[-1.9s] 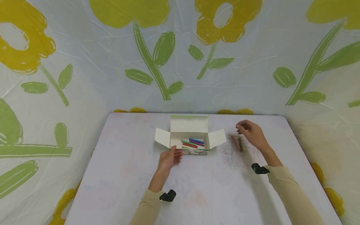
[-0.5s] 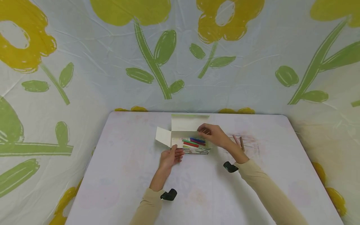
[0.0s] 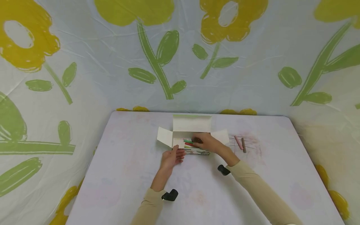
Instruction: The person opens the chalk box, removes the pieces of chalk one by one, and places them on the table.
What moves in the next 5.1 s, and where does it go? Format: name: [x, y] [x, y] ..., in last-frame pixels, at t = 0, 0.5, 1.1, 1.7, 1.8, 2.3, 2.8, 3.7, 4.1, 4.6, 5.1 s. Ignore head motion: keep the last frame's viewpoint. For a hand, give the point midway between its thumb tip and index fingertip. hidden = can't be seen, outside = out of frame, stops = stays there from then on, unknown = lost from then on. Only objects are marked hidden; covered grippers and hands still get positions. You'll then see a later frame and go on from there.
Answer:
red chalk stick: [190, 144] [190, 144] [190, 147] [190, 146] [190, 146] [190, 143] [201, 134] [231, 123] [241, 129] [249, 137] [248, 142]
right hand: [198, 144] [200, 144] [199, 145] [198, 146] [198, 146] [198, 144] [209, 137] [237, 127] [246, 132] [254, 139] [255, 145]

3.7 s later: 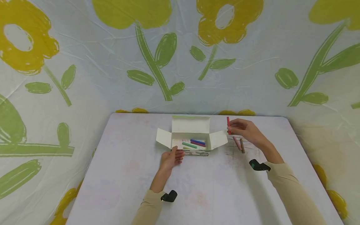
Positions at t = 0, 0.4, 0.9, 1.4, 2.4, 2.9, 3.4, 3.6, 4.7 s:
red chalk stick: [228, 124] [239, 130] [247, 138] [246, 143] stops
right hand: [235, 128] [245, 132] [252, 139] [254, 146] [251, 132] [239, 125] [222, 126] [213, 130] [194, 145]

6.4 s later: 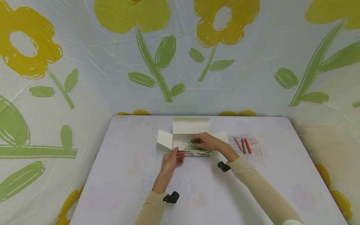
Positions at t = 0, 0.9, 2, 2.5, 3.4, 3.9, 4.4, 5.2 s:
green chalk stick: [191, 144] [214, 129] [249, 134] [252, 144] stops
right hand: [197, 145] [220, 128] [256, 134] [259, 142] [259, 139] [253, 131] [239, 125] [211, 132]

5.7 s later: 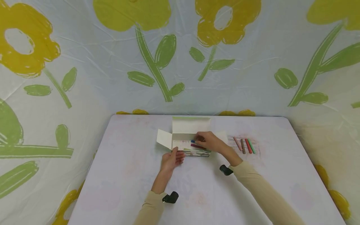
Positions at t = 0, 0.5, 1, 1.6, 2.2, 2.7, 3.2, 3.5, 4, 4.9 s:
purple chalk stick: [197, 146] [197, 146] [194, 147] [194, 144] [202, 133] [218, 129] [240, 129] [247, 133] [255, 140] [255, 145]
right hand: [201, 141] [199, 145] [200, 148] [199, 146] [207, 134] [223, 126] [247, 125] [254, 130] [262, 137] [261, 142]

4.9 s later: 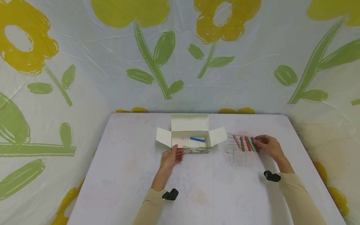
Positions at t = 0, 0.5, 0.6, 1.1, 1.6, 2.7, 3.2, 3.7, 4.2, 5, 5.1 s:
yellow chalk stick: [186, 146] [186, 146] [186, 146] [186, 146] [186, 146] [186, 146] [186, 146] [187, 146] [191, 137] [211, 127] [214, 127]
right hand: [260, 140] [258, 131] [256, 130] [246, 123] [228, 122] [196, 142] [194, 145] [194, 146] [197, 139] [216, 126] [219, 125]

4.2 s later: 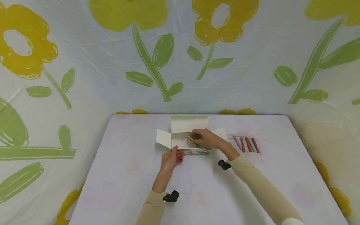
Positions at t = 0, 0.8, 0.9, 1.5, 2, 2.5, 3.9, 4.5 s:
yellow chalk stick: [191, 138] [210, 128] [213, 128] [231, 122] [233, 134] [231, 144] stops
right hand: [197, 140] [216, 127] [219, 126] [237, 120] [240, 130] [236, 141] [234, 125] [217, 126]

